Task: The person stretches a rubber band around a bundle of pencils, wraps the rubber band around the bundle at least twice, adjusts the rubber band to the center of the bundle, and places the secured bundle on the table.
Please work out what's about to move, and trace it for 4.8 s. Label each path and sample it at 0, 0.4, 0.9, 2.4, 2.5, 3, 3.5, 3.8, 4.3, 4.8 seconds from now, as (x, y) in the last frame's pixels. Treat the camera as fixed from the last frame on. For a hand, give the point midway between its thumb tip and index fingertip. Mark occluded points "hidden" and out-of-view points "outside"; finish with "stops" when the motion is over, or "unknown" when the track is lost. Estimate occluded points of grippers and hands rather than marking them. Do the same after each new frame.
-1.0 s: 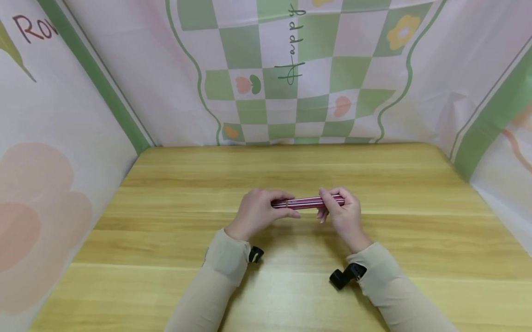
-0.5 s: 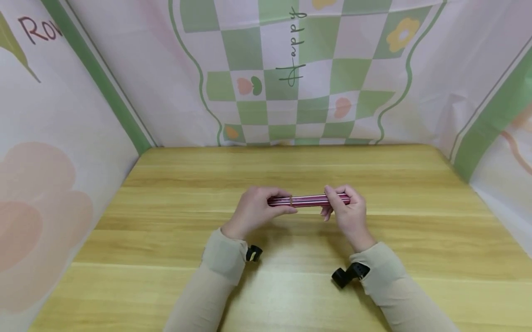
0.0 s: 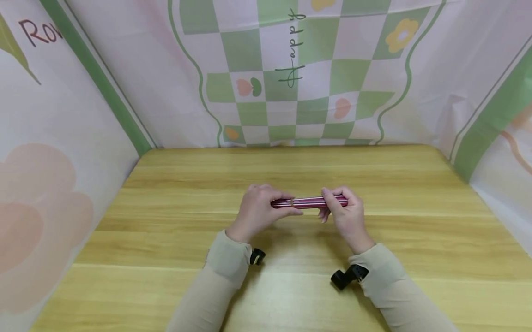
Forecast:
tan rubber band: (292, 203) (293, 203) (293, 204) (298, 203) (300, 200) (302, 199) (301, 198) (303, 198) (301, 200) (299, 203)
left hand: (308, 207) (311, 207) (307, 206) (306, 205) (299, 200) (283, 197) (281, 196) (287, 195) (284, 198) (283, 200)

